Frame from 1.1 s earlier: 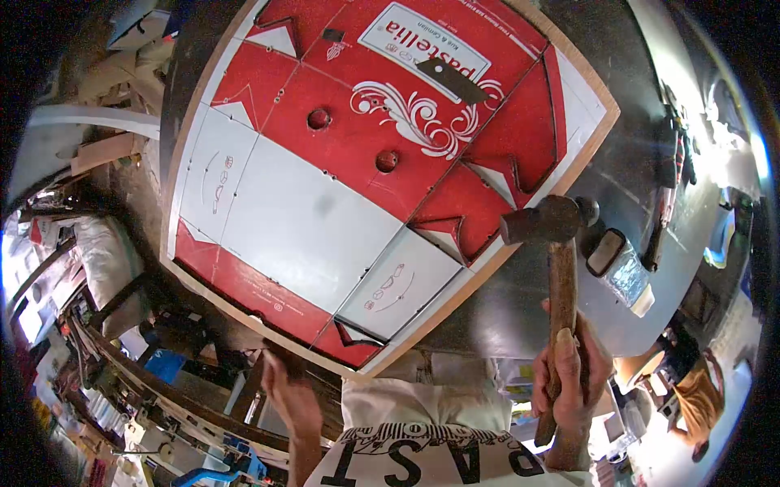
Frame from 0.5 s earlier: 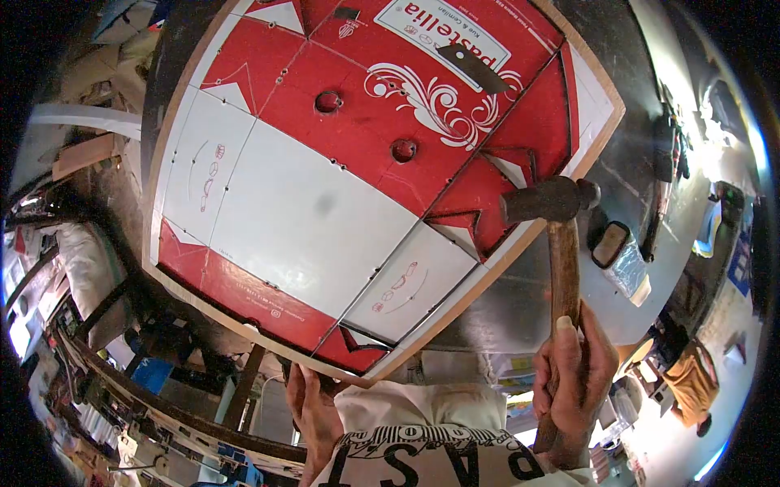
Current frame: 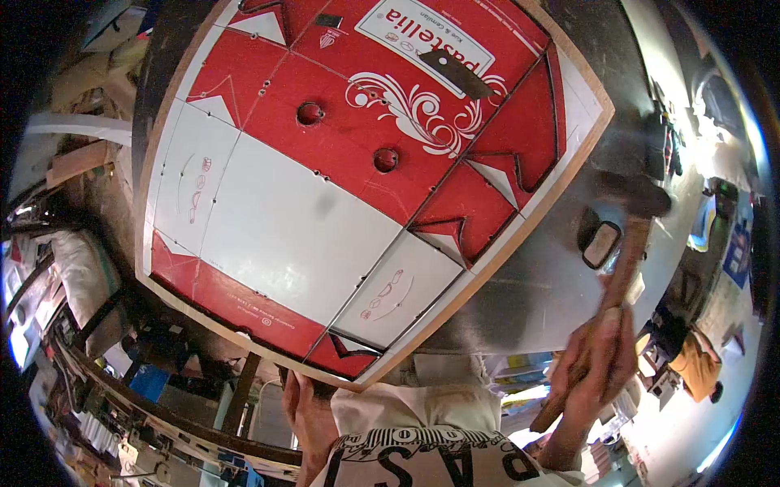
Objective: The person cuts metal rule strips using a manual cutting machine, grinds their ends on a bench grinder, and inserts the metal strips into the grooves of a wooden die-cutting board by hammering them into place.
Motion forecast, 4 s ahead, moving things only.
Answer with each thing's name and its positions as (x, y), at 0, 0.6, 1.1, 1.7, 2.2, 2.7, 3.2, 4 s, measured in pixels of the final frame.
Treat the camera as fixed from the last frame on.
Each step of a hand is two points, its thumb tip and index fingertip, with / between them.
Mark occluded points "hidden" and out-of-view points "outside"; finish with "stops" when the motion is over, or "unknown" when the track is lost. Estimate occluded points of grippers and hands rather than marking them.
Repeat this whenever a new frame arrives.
wooden-handled hammer: (622, 278) (664, 253) (654, 250) (641, 247) (641, 247) (641, 247) (641, 247) hidden
black and yellow pliers: (665, 140) (665, 140) (665, 140) (665, 140) (665, 140) (665, 140) (646, 208) (425, 195)
small dark metal strip: hidden hidden (239, 375) (300, 386) (285, 398) (267, 411) (269, 420) (222, 393)
left hand: (298, 374)/(301, 359) (330, 383)/(319, 365) (252, 367)/(233, 353) (284, 388)/(293, 370) (246, 410)/(238, 391) (254, 419)/(266, 389) (284, 388)/(251, 380) (253, 355)/(200, 352)
right hand: (609, 321)/(604, 292) (656, 270)/(668, 260) (499, 254)/(489, 210) (435, 265)/(407, 233) (612, 165)/(620, 139) (660, 145)/(663, 128) (697, 235)/(696, 215) (520, 279)/outside

